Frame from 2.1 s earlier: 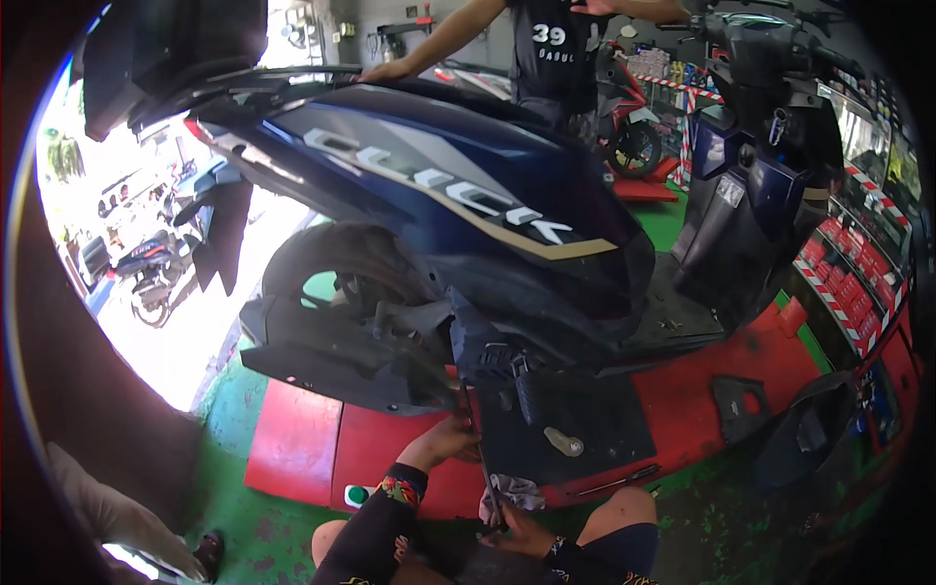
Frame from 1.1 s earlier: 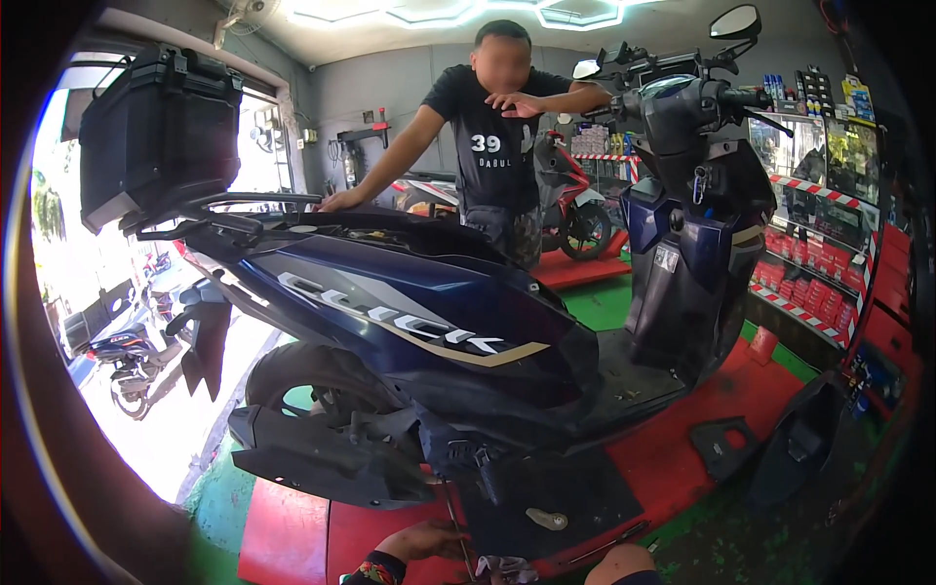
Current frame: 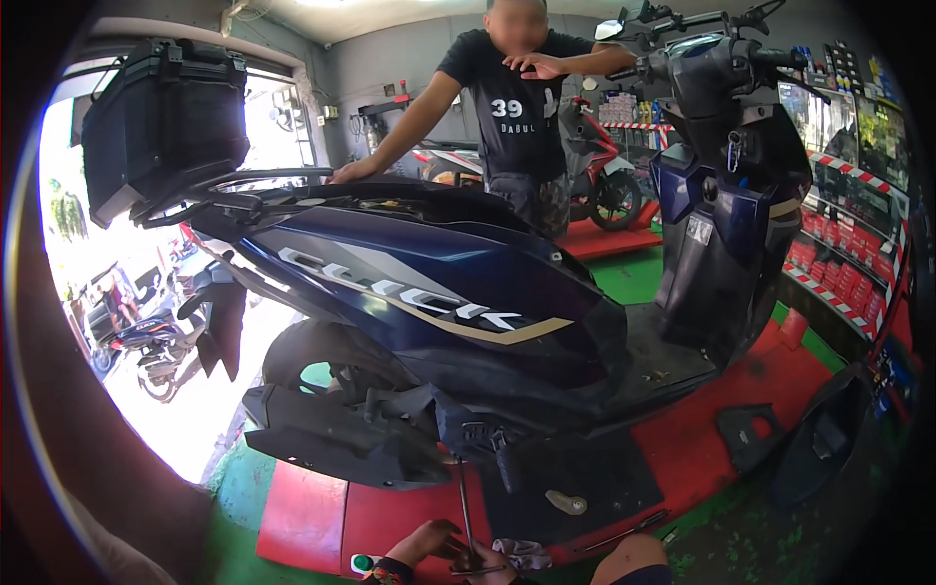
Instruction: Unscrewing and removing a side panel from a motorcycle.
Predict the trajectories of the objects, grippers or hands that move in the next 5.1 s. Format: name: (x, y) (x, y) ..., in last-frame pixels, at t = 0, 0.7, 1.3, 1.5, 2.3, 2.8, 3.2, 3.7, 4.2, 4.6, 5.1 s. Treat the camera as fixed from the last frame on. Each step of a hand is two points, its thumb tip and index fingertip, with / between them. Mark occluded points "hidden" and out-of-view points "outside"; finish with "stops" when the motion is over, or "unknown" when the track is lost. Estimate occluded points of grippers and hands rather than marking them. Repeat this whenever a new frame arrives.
metal T-handle socket wrench: (468, 526) (455, 523) (550, 541) (568, 542) (570, 530) (571, 533) (567, 533) (556, 507) (547, 505) (539, 499) (539, 500)
left hand: (454, 532)/(461, 537) (472, 556)/(477, 556) (475, 578)/(478, 577) (478, 566)/(480, 565) (506, 491)/(513, 488) (515, 498)/(520, 493) (511, 485)/(515, 480) (531, 461)/(518, 449) (525, 442)/(521, 424) (531, 437)/(527, 424) (534, 438)/(525, 435)
right hand: (462, 550)/(461, 555) (467, 551)/(476, 573) (589, 576)/outside (610, 568)/(631, 580) (612, 561)/(625, 567) (622, 568)/(639, 577) (597, 570)/(603, 565) (580, 565)/(577, 542) (559, 562)/(558, 535) (542, 554)/(544, 529) (542, 547)/(548, 523)

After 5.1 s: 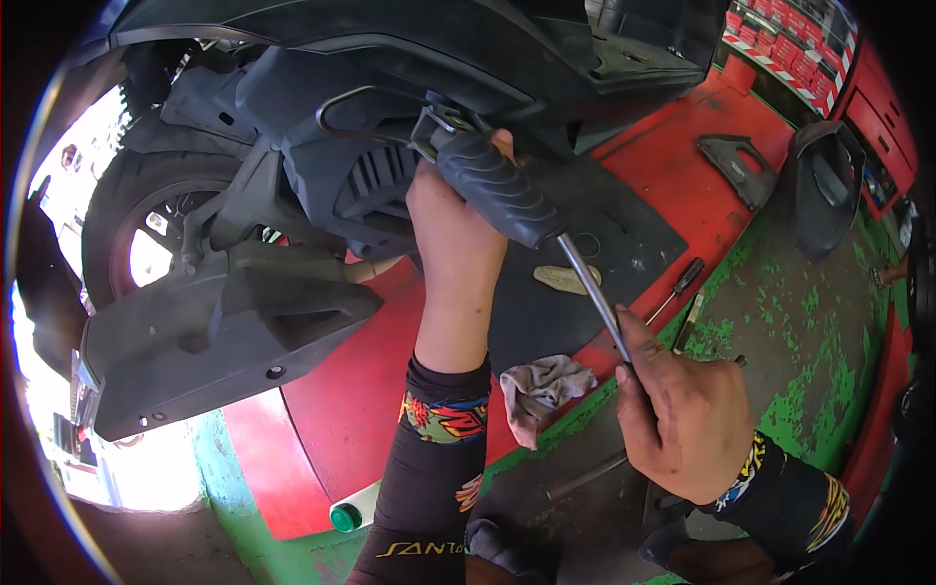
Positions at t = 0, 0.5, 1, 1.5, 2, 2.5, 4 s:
metal T-handle socket wrench: (581, 268) (587, 265) (591, 263) (597, 287) (619, 309) (628, 307) (631, 303)
left hand: (504, 140)/(481, 150) (504, 162)/(507, 165) (516, 149)/(523, 158) (503, 169)/(521, 169) (572, 239)/(589, 231) (575, 237)/(592, 228) (606, 245)/(626, 261)
right hand: (635, 374)/(627, 313) (636, 364)/(630, 301) (620, 353)/(618, 299) (640, 328)/(599, 326) (694, 340)/(692, 310) (641, 386)/(641, 362) (677, 410)/(680, 407)

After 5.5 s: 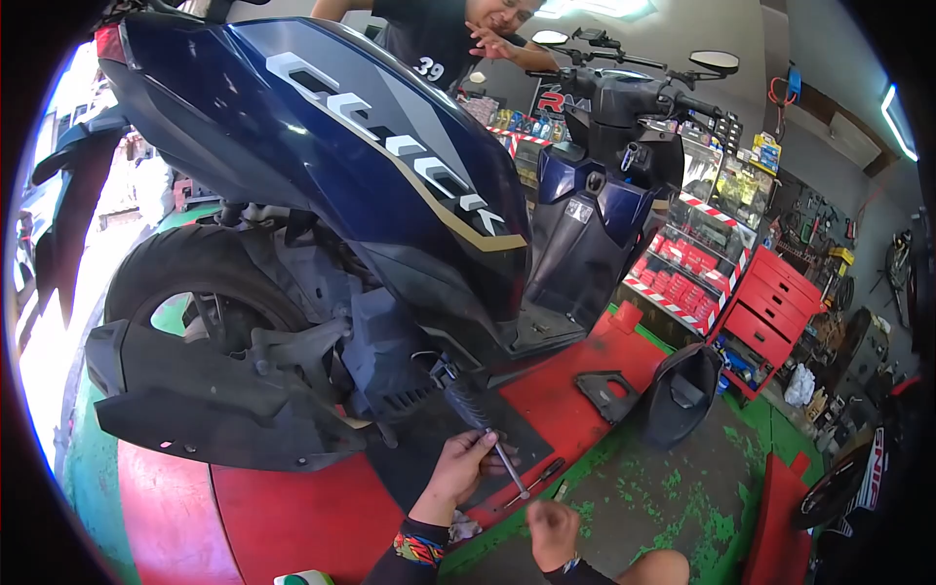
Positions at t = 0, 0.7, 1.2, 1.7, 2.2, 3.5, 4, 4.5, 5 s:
metal T-handle socket wrench: (507, 464) (506, 462) (506, 455) (509, 459) (510, 463) (499, 455) (492, 468) (609, 419) (574, 353)
left hand: (491, 435)/(500, 438) (488, 432)/(499, 437) (489, 430)/(498, 435) (490, 428)/(499, 433) (490, 427)/(498, 432) (483, 422)/(488, 430) (482, 445)/(482, 453) (563, 488)/(563, 478) (531, 559)/(520, 557)
right hand: (518, 505)/(520, 514) (512, 500)/(521, 501) (518, 490)/(517, 504) (527, 490)/(525, 496) (527, 496)/(528, 493) (487, 481)/(521, 488) (509, 505)/(524, 504) (630, 461)/(642, 476) (582, 370)/(584, 386)

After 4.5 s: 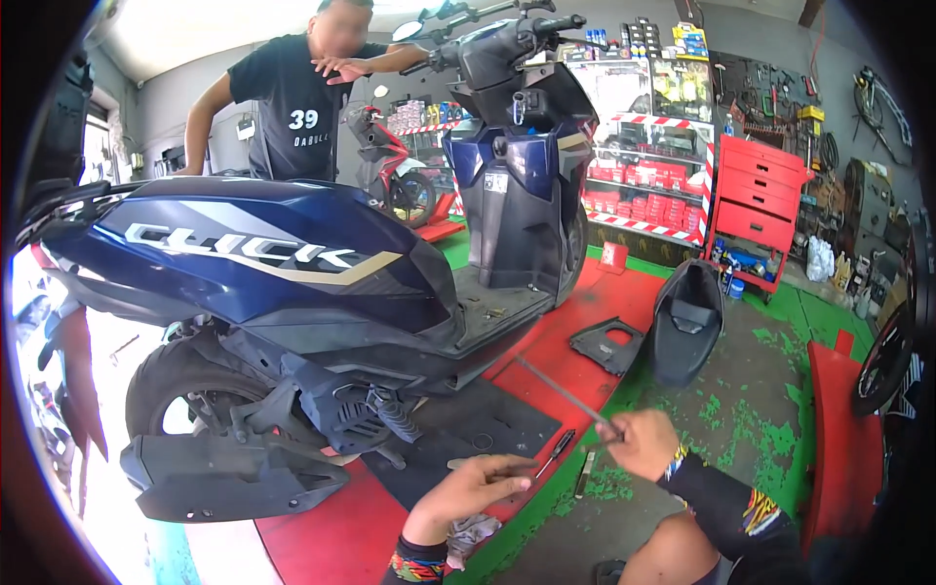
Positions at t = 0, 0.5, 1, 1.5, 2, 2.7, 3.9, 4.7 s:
metal T-handle socket wrench: (565, 393) (523, 331) (517, 325) (515, 331) (583, 214) (676, 281) (550, 398) (492, 409)
left hand: (520, 480)/(527, 467) (508, 555)/(506, 553) (508, 576)/(505, 577) (538, 566)/(528, 563) (536, 582)/(522, 572) outside/(517, 579) (511, 576)/(507, 560) (501, 569)/(489, 554)
right hand: (601, 432)/(623, 443) (537, 345)/(547, 359) (527, 340)/(543, 364) (513, 339)/(523, 370) (605, 281)/(583, 311) (685, 272)/(662, 279) (549, 406)/(571, 418) (537, 395)/(545, 395)

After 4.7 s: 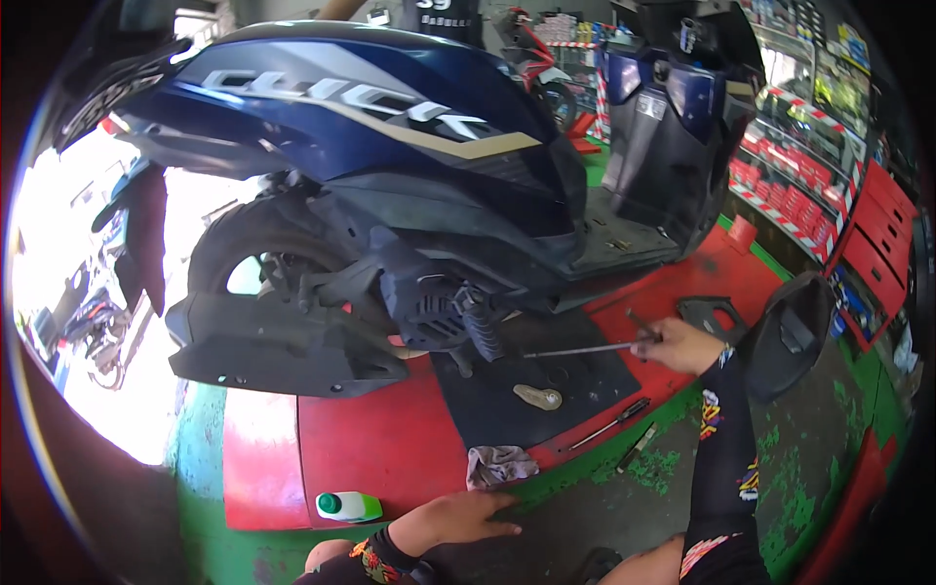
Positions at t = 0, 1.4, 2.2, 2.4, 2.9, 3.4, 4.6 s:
metal T-handle socket wrench: (585, 350) (580, 343) (568, 380) stops
white and green bottle with green cap: (348, 506) (348, 506) (348, 506) (348, 506) (348, 506) (348, 506) (447, 453)
left hand: (516, 527)/(512, 504) (412, 315)/(377, 282) (403, 483)/(380, 438) (425, 488)/(410, 447) (442, 503)/(444, 480) (343, 528)/(319, 488) (492, 491)/(450, 445)
right hand: (638, 352)/(644, 354) (622, 363)/(628, 362) (597, 426)/(590, 399) (590, 405)/(591, 393) (564, 395)/(566, 389) (450, 475)/(446, 461) (439, 426)/(476, 422)

